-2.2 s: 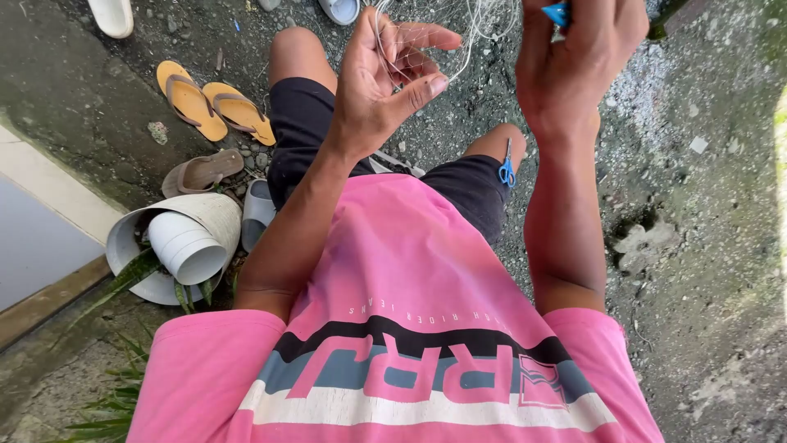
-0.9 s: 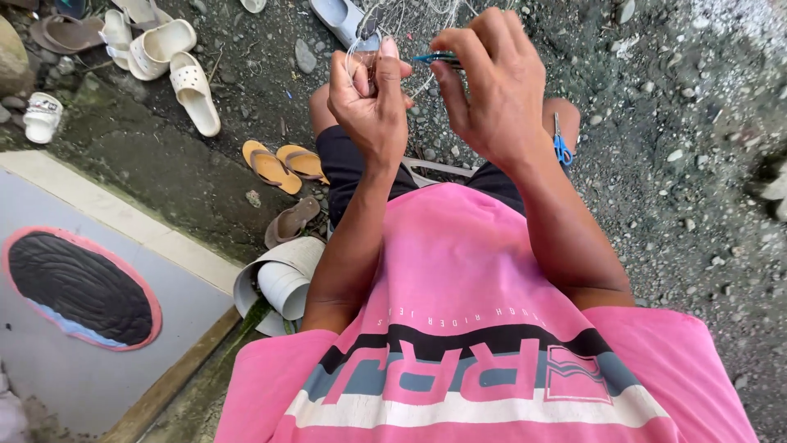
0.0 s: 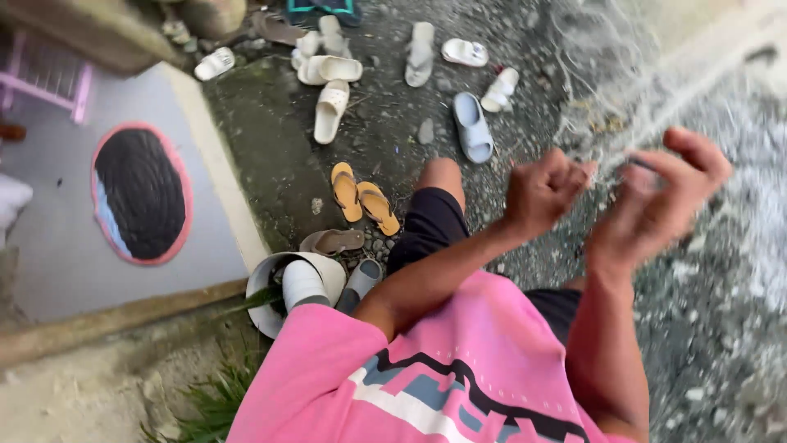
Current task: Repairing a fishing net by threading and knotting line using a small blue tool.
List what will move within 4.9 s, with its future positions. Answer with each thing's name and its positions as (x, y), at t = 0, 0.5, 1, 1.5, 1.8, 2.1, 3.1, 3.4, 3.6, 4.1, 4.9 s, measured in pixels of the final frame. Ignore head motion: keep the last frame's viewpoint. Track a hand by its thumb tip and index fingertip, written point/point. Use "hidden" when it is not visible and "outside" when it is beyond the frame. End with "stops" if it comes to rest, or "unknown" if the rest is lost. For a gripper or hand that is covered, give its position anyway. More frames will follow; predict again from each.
blue netting needle: (639, 164) (627, 228) (610, 203) (667, 253) (650, 249) (648, 243) (642, 168) (624, 180) (640, 178) (619, 183) (623, 202)
white fishing net: (621, 98) (603, 85) (613, 115) (654, 151) (634, 154) (637, 152) (636, 121) (637, 122) (638, 124) (651, 122) (644, 123)
left hand: (585, 167)/(558, 185) (571, 194)/(539, 188) (547, 171)/(527, 178) (576, 158)/(593, 161) (556, 154)/(569, 163) (568, 150)/(572, 156) (585, 185)/(568, 171) (585, 192)/(568, 176) (585, 190)/(567, 177) (589, 197)/(571, 183) (572, 199)/(559, 169)
right hand: (648, 157)/(640, 156) (595, 230)/(591, 226) (607, 197)/(578, 189) (621, 229)/(645, 224) (609, 226)/(629, 224) (609, 221)/(626, 223) (669, 169)/(657, 172) (632, 182)/(628, 167) (664, 181)/(660, 179) (624, 190)/(618, 171) (627, 211)/(624, 202)

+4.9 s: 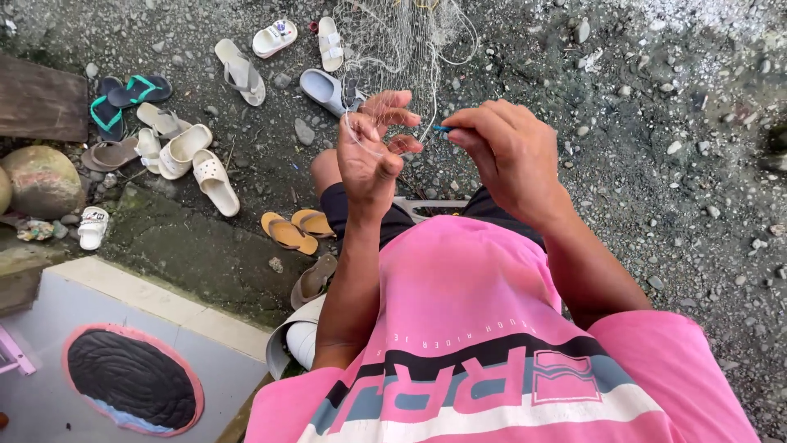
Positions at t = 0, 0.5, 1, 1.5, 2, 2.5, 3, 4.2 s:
blue netting needle: (443, 128) (459, 120) (440, 138) (459, 174) (403, 271) (407, 277) (431, 249) (423, 227)
white fishing net: (400, 49) (402, 53) (411, 53) (407, 58) (397, 71) (397, 80) (395, 80) (392, 57)
left hand: (392, 165)/(375, 136) (391, 170)/(370, 136) (413, 154)/(389, 139) (421, 144)/(384, 142) (407, 148)/(367, 145) (401, 150)/(368, 150) (384, 137)/(371, 147) (387, 116)/(377, 132)
right hand: (450, 135)/(445, 127) (462, 119)/(456, 110) (434, 141)/(425, 126) (459, 177)/(460, 164) (404, 259)/(384, 241) (423, 259)/(395, 248) (421, 244)/(404, 220) (394, 229)/(383, 227)

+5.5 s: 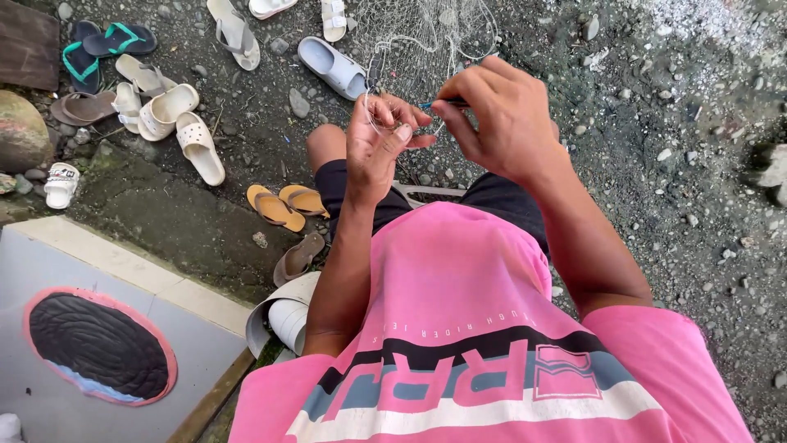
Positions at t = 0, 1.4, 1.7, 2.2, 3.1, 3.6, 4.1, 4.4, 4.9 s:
blue netting needle: (440, 105) hidden hidden (425, 117) (486, 212) (490, 211) (483, 244) (462, 194) (430, 117)
white fishing net: (421, 39) (416, 36) (414, 39) (427, 42) (408, 48) (408, 58) (420, 62) (416, 64) (426, 48)
left hand: (406, 125)/(389, 123) (410, 110)/(379, 110) (378, 95)/(385, 105) (398, 98)/(405, 109) (402, 113)/(387, 116) (395, 118)/(382, 118) (408, 127)/(394, 130) (403, 125)/(394, 134) (393, 120)/(397, 133)
right hand: (435, 100)/(446, 99) (412, 317)/(394, 323) (454, 104)/(460, 120) (434, 117)/(432, 104) (475, 220)/(456, 202) (462, 226)/(440, 198) (440, 238)/(420, 226) (468, 215)/(427, 178) (425, 104)/(439, 105)

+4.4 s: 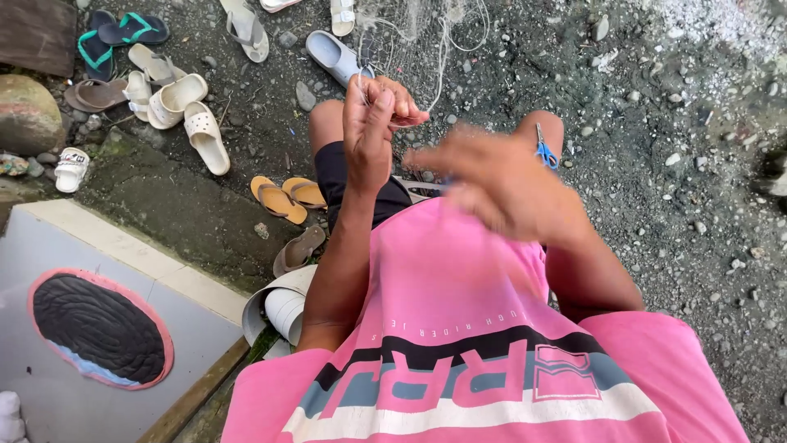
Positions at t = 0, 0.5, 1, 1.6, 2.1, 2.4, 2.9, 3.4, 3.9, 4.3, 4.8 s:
blue netting needle: (447, 168) (419, 92) (421, 92) (507, 161) (576, 124) (538, 145) (486, 174) (445, 196) (482, 196) (537, 194) (709, 190)
white fishing net: (406, 37) (418, 23) (426, 19) (408, 43) (431, 28) outside outside outside outside outside (400, 56)
small blue scissors: (544, 149) hidden hidden hidden (544, 164) (549, 133) (465, 194) (424, 223) stops
gray plastic stool: (422, 190) (422, 190) (422, 190) (422, 190) (422, 190) (422, 190) (422, 190) (419, 213) (413, 209) (427, 212) (427, 212)
left hand: (392, 98)/(384, 108) (384, 96)/(388, 110) (395, 94)/(396, 98) (382, 84)/(374, 101) (429, 88)/(408, 108) (455, 83)/(439, 97) (416, 51)/(398, 74) (411, 80)/(395, 100) (430, 98)/(410, 110) (410, 83)/(391, 99) (398, 109)/(376, 105)
right hand: (449, 184)/(412, 150) (415, 79)/(429, 80) (416, 97)/(411, 82) (480, 200)/(499, 172) (569, 123)/(564, 120) (540, 140)/(563, 139) (451, 176)/(455, 171) (437, 201)/(438, 199) (430, 215)/(428, 203) (435, 178)/(437, 182) (725, 199)/(651, 165)

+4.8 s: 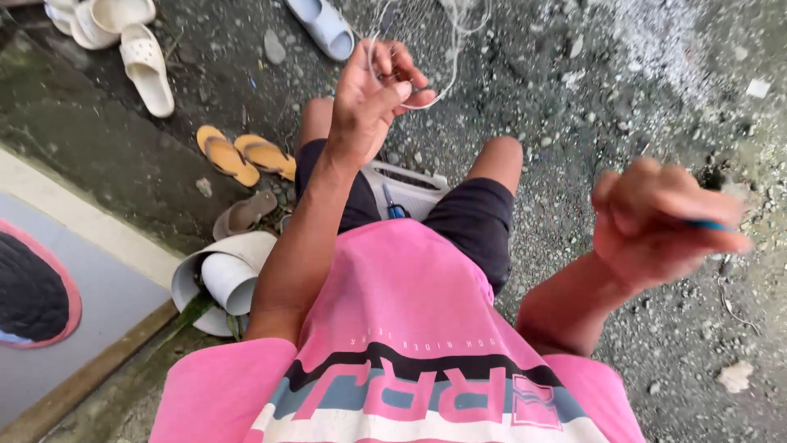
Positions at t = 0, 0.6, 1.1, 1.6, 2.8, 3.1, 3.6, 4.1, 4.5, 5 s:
blue netting needle: (701, 224) (443, 94) (425, 88) (453, 191) (421, 99) (481, 79) (499, 129) (456, 201) (440, 236) (436, 189)
white fishing net: (421, 27) (424, 35) (442, 13) (410, 20) (400, 43) (389, 42) (389, 58) (390, 64) (394, 61) (424, 36)
left hand: (407, 86)/(383, 76) (407, 100)/(392, 87) (420, 93)/(409, 84) (422, 110)/(383, 82) (394, 89)/(381, 91) (398, 96)/(371, 83) (386, 100)/(364, 91) (384, 97)/(367, 94) (390, 84)/(363, 88) (374, 77)/(377, 98)
right hand: (712, 234)/(654, 191) (437, 91)/(445, 91) (418, 111)/(431, 87) (434, 205)/(438, 182) (437, 80)/(424, 87) (454, 113)/(474, 84) (461, 131)/(454, 132) (423, 205)/(416, 200) (409, 234)/(398, 217) (484, 131)/(449, 110)

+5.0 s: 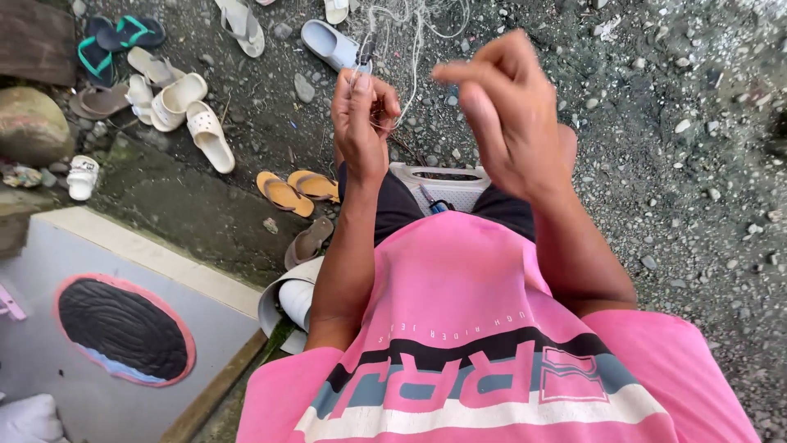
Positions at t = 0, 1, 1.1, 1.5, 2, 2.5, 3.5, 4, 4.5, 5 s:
blue netting needle: (450, 170) (423, 84) (426, 85) (420, 75) (434, 146) (448, 216) (426, 109) (438, 69) (472, 118) (481, 116)
white fishing net: (403, 31) outside outside outside outside outside (369, 28) (378, 31) (425, 39) (439, 34)
left hand: (368, 81)/(377, 100) (384, 69)/(390, 89) (385, 68)/(391, 90) (396, 64)/(401, 87) (407, 59)/(409, 82) (398, 66)/(373, 92) (349, 95)/(355, 100) (360, 102)/(365, 107) (400, 109)/(401, 114) (408, 104)/(411, 112)
right hand: (468, 98)/(435, 89) (437, 83)/(434, 60) (439, 83)/(438, 62) (436, 75)/(433, 57) (440, 143)/(414, 124) (445, 216)/(414, 204) (408, 118)/(417, 109) (410, 88)/(412, 92) (446, 123)/(452, 130) (454, 123)/(458, 128)

